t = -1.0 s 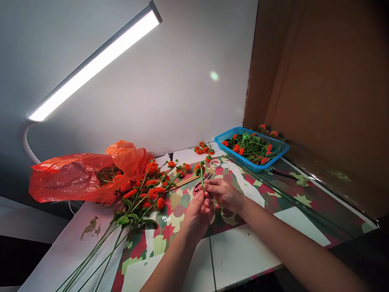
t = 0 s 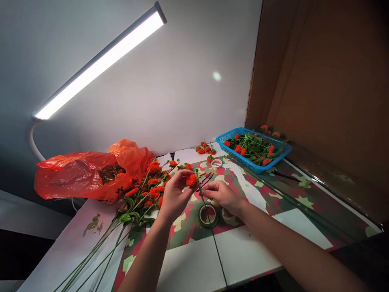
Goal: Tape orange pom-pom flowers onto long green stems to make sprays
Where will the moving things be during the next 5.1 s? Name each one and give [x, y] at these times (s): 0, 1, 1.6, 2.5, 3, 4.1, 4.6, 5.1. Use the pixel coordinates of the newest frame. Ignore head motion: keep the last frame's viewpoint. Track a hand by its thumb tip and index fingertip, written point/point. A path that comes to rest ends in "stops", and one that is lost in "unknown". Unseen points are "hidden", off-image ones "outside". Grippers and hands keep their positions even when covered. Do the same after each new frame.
long green stem with orange flowers: [205, 206] [204, 211] [204, 210] [204, 209] [204, 207] [211, 206] [205, 208] [213, 200]
roll of green floral tape: [208, 215] [210, 218] [209, 219] [211, 217] [212, 215] [216, 210] [216, 209] [220, 205]
left hand: [200, 185]/[194, 175] [204, 203]/[208, 208] [203, 199]/[207, 203] [204, 200]/[207, 205] [204, 200]/[205, 206] [210, 193]/[212, 196] [209, 184]/[209, 188] [207, 172]/[204, 174]
right hand: [199, 192]/[204, 197] [205, 200]/[205, 204] [203, 196]/[202, 201] [205, 193]/[205, 195] [205, 191]/[205, 193] [210, 186]/[208, 189] [209, 184]/[206, 187] [216, 176]/[219, 180]

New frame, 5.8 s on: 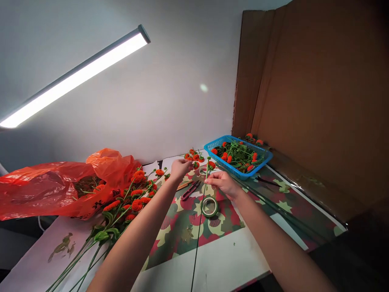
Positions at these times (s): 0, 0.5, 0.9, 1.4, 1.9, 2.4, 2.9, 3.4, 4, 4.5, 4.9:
long green stem with orange flowers: [202, 203] [198, 213] [198, 212] [196, 214] [196, 215] [194, 215] [192, 215] [196, 211] [200, 211] [197, 214] [189, 215]
roll of green floral tape: [210, 208] [209, 208] [210, 208] [209, 208] [209, 207] [208, 207] [203, 213] stops
orange pom-pom flower: [195, 165] [200, 176] [190, 175] [194, 175] [194, 177] [193, 178] [196, 177] [199, 177] [203, 175] [200, 176] [194, 177]
left hand: [193, 162]/[193, 165] [204, 190]/[199, 181] [201, 191]/[199, 191] [201, 193]/[203, 190] [202, 194]/[202, 194] [201, 194]/[201, 195] [199, 197]/[200, 201] [199, 195]/[200, 203] [202, 196]/[203, 198] [198, 195]/[202, 199] [199, 194]/[200, 201]
right hand: [205, 181]/[209, 185] [203, 180]/[205, 184] [199, 184]/[204, 188] [197, 188]/[201, 191] [196, 189]/[200, 192] [195, 190]/[198, 192] [200, 192]/[197, 192] [198, 189]/[199, 189] [196, 186]/[198, 188] [198, 190]/[198, 193] [195, 191]/[198, 195]

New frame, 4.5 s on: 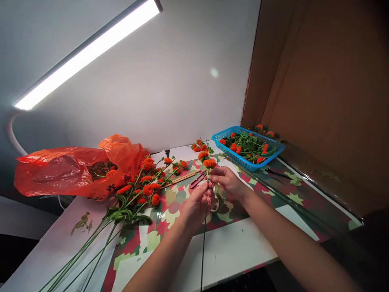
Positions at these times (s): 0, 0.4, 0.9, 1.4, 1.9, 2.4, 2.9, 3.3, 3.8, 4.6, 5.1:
long green stem with orange flowers: [207, 200] [199, 201] [206, 198] [207, 199] [197, 200] [198, 201] [199, 200] [196, 201] [200, 199] [208, 199] [208, 200]
roll of green floral tape: [213, 203] [213, 202] [214, 205] [215, 201] [213, 200] [218, 195] [218, 197] [216, 196] [217, 195] [216, 200] [215, 202]
orange pom-pom flower: [210, 164] [204, 165] [202, 166] [208, 165] [215, 167] [204, 160] [212, 162] [215, 161] [208, 159] [199, 161] [191, 169]
left hand: [208, 182]/[211, 186] [209, 181]/[210, 188] [206, 181]/[208, 189] [208, 183]/[209, 186] [205, 183]/[206, 189] [206, 181]/[205, 187] [211, 184]/[210, 189] [205, 180]/[205, 187] [211, 185]/[210, 189] [205, 181]/[204, 177] [194, 176]/[192, 173]
right hand: [208, 177]/[208, 180] [205, 178]/[207, 182] [207, 181]/[206, 180] [205, 177]/[206, 181] [206, 183]/[206, 184] [205, 176]/[205, 176] [206, 178]/[209, 181] [205, 180]/[205, 184] [206, 177]/[209, 180] [207, 181]/[208, 183] [203, 183]/[201, 186]

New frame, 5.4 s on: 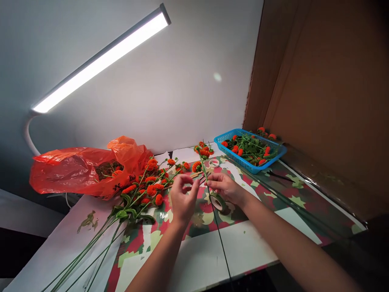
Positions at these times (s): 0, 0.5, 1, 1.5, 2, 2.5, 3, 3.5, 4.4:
orange pom-pom flower: [197, 167] [211, 161] [210, 161] [200, 164] [198, 171] [194, 172] [194, 169] [195, 170] [200, 167]
left hand: [200, 181]/[197, 180] [213, 189]/[215, 190] [215, 190]/[216, 194] [215, 191]/[216, 193] [195, 169]/[194, 169] [193, 156]/[202, 159] [194, 170]/[194, 167] [195, 174]/[192, 169] [203, 178]/[206, 176]

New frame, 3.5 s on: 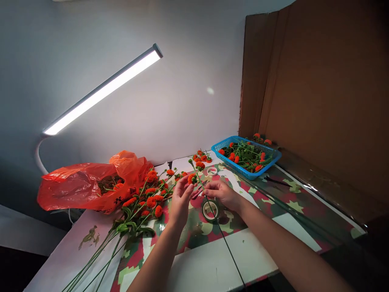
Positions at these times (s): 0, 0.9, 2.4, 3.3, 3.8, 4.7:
long green stem with orange flowers: [210, 208] [209, 210] [215, 198] [225, 193] [218, 202] [218, 205]
roll of green floral tape: [211, 211] [208, 215] [216, 202] [222, 197] [219, 196] [217, 196]
left hand: [192, 184]/[190, 179] [200, 188]/[203, 185] [233, 162]/[232, 157] [227, 155]/[232, 155] [204, 178]/[205, 174] [207, 177]/[207, 174]
right hand: [203, 192]/[204, 196] [204, 194]/[205, 198] [210, 180]/[207, 185] [223, 175]/[220, 178] [213, 176]/[213, 179] [211, 178]/[213, 181]

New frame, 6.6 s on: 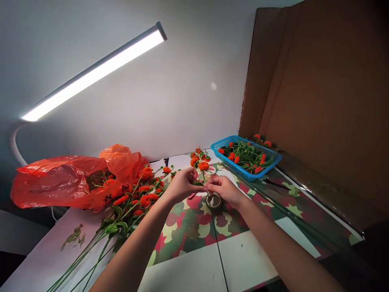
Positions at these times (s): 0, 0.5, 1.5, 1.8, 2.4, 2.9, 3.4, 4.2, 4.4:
long green stem with orange flowers: [211, 208] [211, 208] [203, 205] [202, 205] [201, 208] [196, 209] [193, 208] [204, 205] [203, 206]
roll of green floral tape: [214, 201] [214, 202] [213, 202] [213, 202] [211, 201] [211, 201] [212, 202] [209, 209] [207, 207]
left hand: [208, 189]/[196, 182] [206, 186]/[202, 180] [208, 188]/[205, 183] [206, 189]/[204, 182] [206, 190]/[205, 187] [204, 189]/[207, 188] [207, 191]/[206, 197] [206, 186]/[207, 194] [208, 189]/[208, 191]
right hand: [203, 185]/[206, 189] [204, 184]/[205, 190] [204, 181]/[202, 184] [203, 183]/[200, 184] [203, 184]/[203, 185] [201, 185]/[201, 186] [204, 188]/[202, 189] [206, 185]/[205, 187] [205, 182]/[205, 184]

